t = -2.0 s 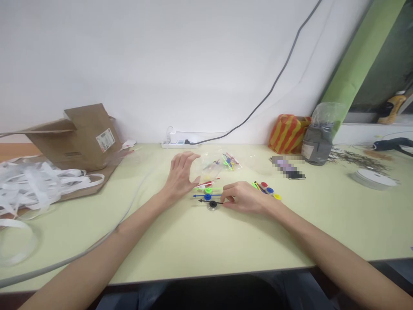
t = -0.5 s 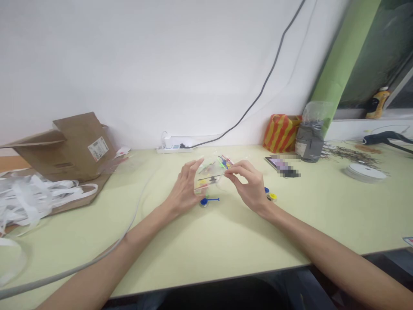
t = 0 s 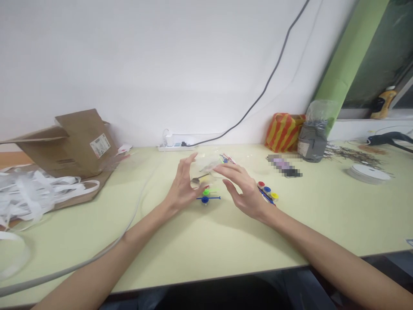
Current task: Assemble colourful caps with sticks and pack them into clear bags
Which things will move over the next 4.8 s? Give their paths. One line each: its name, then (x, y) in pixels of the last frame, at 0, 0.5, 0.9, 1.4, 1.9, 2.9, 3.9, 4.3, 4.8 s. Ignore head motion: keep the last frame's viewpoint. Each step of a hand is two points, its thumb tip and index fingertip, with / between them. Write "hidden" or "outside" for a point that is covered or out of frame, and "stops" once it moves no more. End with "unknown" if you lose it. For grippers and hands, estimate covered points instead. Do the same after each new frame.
clear plastic bag: (206, 173) (202, 172) (198, 170) (208, 181) (209, 183) (212, 189) (176, 160) (193, 172) (207, 186)
black cap with arrow stick: (196, 182) (192, 183) (187, 179) (197, 189) (196, 189) (202, 194) (183, 175) (185, 187) (187, 197)
blue cap with arrow stick: (205, 200) (205, 202) (221, 175) (212, 183) (212, 184) (205, 190) (177, 170) (190, 182) (198, 192)
green cap with arrow stick: (206, 193) (206, 193) (206, 193) (206, 193) (206, 193) (206, 193) (206, 193) (209, 186) (235, 152)
left hand: (207, 184)/(198, 154) (203, 180)/(197, 154) (196, 177)/(188, 151) (206, 190)/(206, 159) (209, 191)/(207, 159) (215, 197)/(215, 165) (193, 168)/(180, 161) (200, 172)/(193, 157) (208, 187)/(212, 168)
right hand: (227, 181)/(213, 171) (215, 202)/(217, 202) (235, 166)/(229, 170) (225, 181)/(222, 184) (226, 182)/(224, 188) (221, 191)/(215, 194) (217, 193)/(217, 196) (219, 187)/(217, 191) (248, 154)/(244, 157)

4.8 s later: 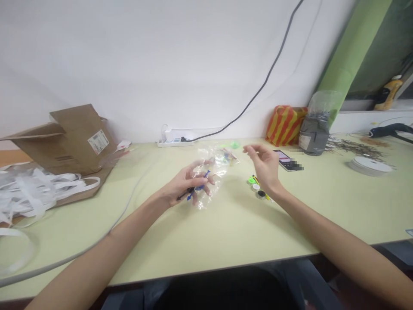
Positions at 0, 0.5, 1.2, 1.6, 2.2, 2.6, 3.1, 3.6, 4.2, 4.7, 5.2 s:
clear plastic bag: (208, 181) (216, 198) (215, 200) (215, 200) (216, 206) (213, 204) (216, 218) (214, 202) (215, 196) (213, 200) (213, 207)
black cap with arrow stick: (188, 192) (192, 202) (192, 204) (192, 204) (202, 198) (195, 205) (192, 218) (197, 207) (194, 201) (193, 204) (196, 205)
blue cap with arrow stick: (199, 187) (206, 196) (205, 197) (206, 198) (209, 198) (210, 195) (204, 216) (208, 198) (206, 192) (205, 195) (205, 201)
green cap with arrow stick: (235, 146) (223, 168) (234, 160) (225, 171) (213, 187) (203, 191) (203, 206) (203, 192) (202, 188) (201, 191) (203, 194)
white cap with arrow stick: hidden hidden hidden hidden hidden hidden hidden hidden (242, 154) (224, 178) (218, 201)
left hand: (209, 181)/(212, 163) (214, 199)/(223, 178) (210, 203)/(223, 177) (212, 204)/(221, 173) (219, 211)/(223, 177) (219, 206)/(226, 182) (213, 227)/(225, 212) (215, 212)/(225, 185) (216, 204)/(221, 182) (216, 206)/(223, 180) (218, 206)/(225, 184)
right hand: (249, 148)/(244, 151) (234, 160)/(232, 165) (246, 152)/(243, 158) (235, 162)/(230, 162) (223, 180)/(227, 184) (234, 166)/(225, 166) (218, 194)/(208, 190) (217, 187)/(213, 185) (255, 144)/(253, 140) (229, 164)/(228, 160) (219, 186)/(222, 184)

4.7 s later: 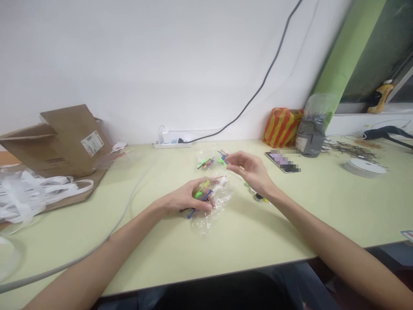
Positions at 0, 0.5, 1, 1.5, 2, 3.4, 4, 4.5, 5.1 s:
clear plastic bag: (211, 204) (210, 210) (208, 210) (213, 201) (218, 201) (206, 205) (205, 218) (207, 209) (186, 165)
black cap with arrow stick: (190, 208) (193, 209) (193, 207) (201, 203) (210, 199) hidden hidden hidden (190, 167)
blue cap with arrow stick: (202, 199) (203, 204) (201, 208) (209, 200) (217, 197) (198, 209) (203, 215) (203, 212) (186, 182)
green cap with arrow stick: (199, 195) (201, 197) (201, 195) (206, 191) (212, 189) (201, 191) (200, 196) (199, 200) (179, 169)
white cap with arrow stick: (222, 181) (216, 204) (211, 213) (217, 207) (226, 200) (209, 212) (209, 225) (210, 215) hidden
red cap with arrow stick: hidden hidden hidden hidden (228, 169) (245, 149) (203, 198) (207, 197) (185, 165)
left hand: (214, 210)/(220, 183) (216, 210)/(222, 187) (214, 204)/(222, 185) (214, 210)/(223, 178) (218, 212)/(229, 185) (214, 206)/(218, 194) (211, 220)/(223, 205) (210, 220)/(223, 195) (200, 170)/(190, 160)
right hand: (227, 167)/(226, 162) (216, 189)/(220, 188) (217, 188)/(216, 190) (225, 171)/(226, 175) (230, 170)/(227, 173) (258, 143)/(253, 155) (218, 189)/(216, 198) (225, 179)/(228, 186) (224, 182)/(217, 184)

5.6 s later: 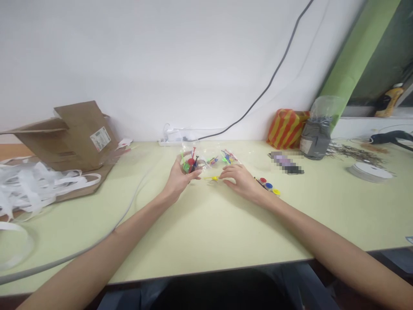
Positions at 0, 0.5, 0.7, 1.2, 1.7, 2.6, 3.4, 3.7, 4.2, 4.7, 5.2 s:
clear plastic bag: (190, 158) (209, 182) (212, 197) (211, 199) (207, 195) (213, 200) (214, 188) (218, 191) (207, 198) (212, 197) (220, 199)
black cap with arrow stick: (195, 164) (211, 183) (214, 198) hidden hidden hidden hidden hidden (199, 209) (203, 210) (213, 209)
blue cap with arrow stick: (196, 186) (201, 194) (199, 207) (199, 205) (198, 201) (204, 203) (208, 196) (214, 198) (204, 206) (209, 206) (218, 206)
green cap with arrow stick: (185, 166) (200, 182) (201, 191) (201, 189) (200, 185) (202, 191) (200, 195) (207, 194) (198, 200) (202, 199) (210, 202)
white cap with arrow stick: hidden hidden hidden hidden hidden hidden hidden hidden (215, 203) (219, 201) (229, 199)
red cap with arrow stick: (191, 162) (207, 179) (210, 193) (211, 192) (209, 189) (213, 194) (215, 187) (219, 187) (211, 195) (215, 195) (222, 195)
yellow cap with arrow stick: (215, 179) (242, 154) (238, 158) (231, 165) (237, 162) (218, 180) (208, 178) (210, 188) (202, 190) (207, 190) (214, 192)
left hand: (205, 170)/(192, 154) (216, 190)/(216, 171) (217, 206)/(225, 188) (216, 199)/(223, 184) (215, 192)/(221, 181) (218, 201)/(223, 184) (216, 184)/(220, 172) (214, 179)/(221, 180) (206, 168)/(212, 171) (205, 170)/(207, 162) (204, 170)/(202, 173)
right hand: (224, 180)/(218, 182) (258, 151)/(249, 150) (254, 155)/(245, 154) (245, 158)/(237, 160) (250, 156)/(241, 158) (229, 172)/(230, 178) (226, 169)/(228, 180) (228, 167)/(232, 177) (225, 171)/(225, 176) (227, 172)/(224, 169) (234, 171)/(230, 170)

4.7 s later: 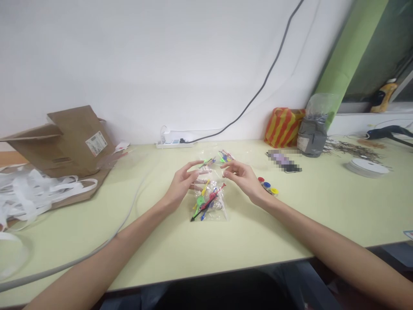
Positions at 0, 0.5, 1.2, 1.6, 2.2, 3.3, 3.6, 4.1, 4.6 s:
clear plastic bag: (210, 199) (219, 200) (220, 211) (214, 212) (202, 196) (195, 182) (191, 174) (186, 164) (186, 163)
black cap with arrow stick: (201, 213) (211, 211) (212, 221) (206, 222) (196, 206) hidden hidden hidden hidden
blue cap with arrow stick: (207, 208) (216, 208) (217, 219) (211, 220) (201, 203) hidden hidden hidden hidden
green cap with arrow stick: (200, 201) (208, 204) (209, 213) (203, 213) (193, 198) hidden hidden hidden hidden
white cap with arrow stick: (217, 202) (227, 201) (228, 213) (223, 215) hidden hidden hidden hidden hidden
red cap with arrow stick: (213, 196) (220, 196) (221, 206) (217, 207) (205, 191) hidden hidden hidden hidden
yellow cap with arrow stick: (204, 192) (210, 194) (212, 200) (207, 202) (196, 187) hidden hidden hidden hidden
left hand: (202, 172)/(204, 163) (201, 172)/(199, 174) (211, 180)/(208, 170) (212, 183)/(211, 192) (199, 170)/(199, 177) (196, 177)/(184, 189) (190, 177)/(186, 185) (187, 180)/(187, 179) (187, 180)/(190, 172)
right hand: (224, 173)/(221, 170) (232, 172)/(228, 171) (216, 180)/(220, 187) (215, 182)/(218, 187) (218, 177)/(218, 179) (219, 193)/(212, 188) (221, 193)/(212, 187) (237, 168)/(231, 166) (251, 169)/(251, 172)

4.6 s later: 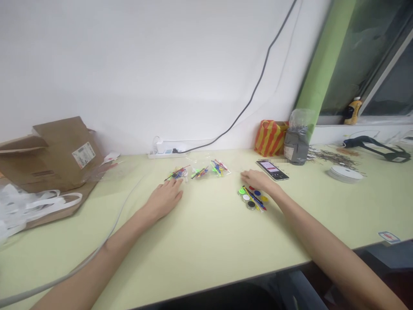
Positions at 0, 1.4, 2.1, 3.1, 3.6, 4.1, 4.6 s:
left hand: (180, 191)/(183, 183) (191, 198)/(200, 195) (205, 209)/(217, 206) (201, 207)/(213, 204) stops
right hand: (243, 178)/(243, 181) (240, 192)/(244, 191) (246, 188)/(244, 190) (242, 188)/(241, 188) (242, 188)/(240, 187) (249, 192)/(246, 189) (251, 196)/(245, 192)

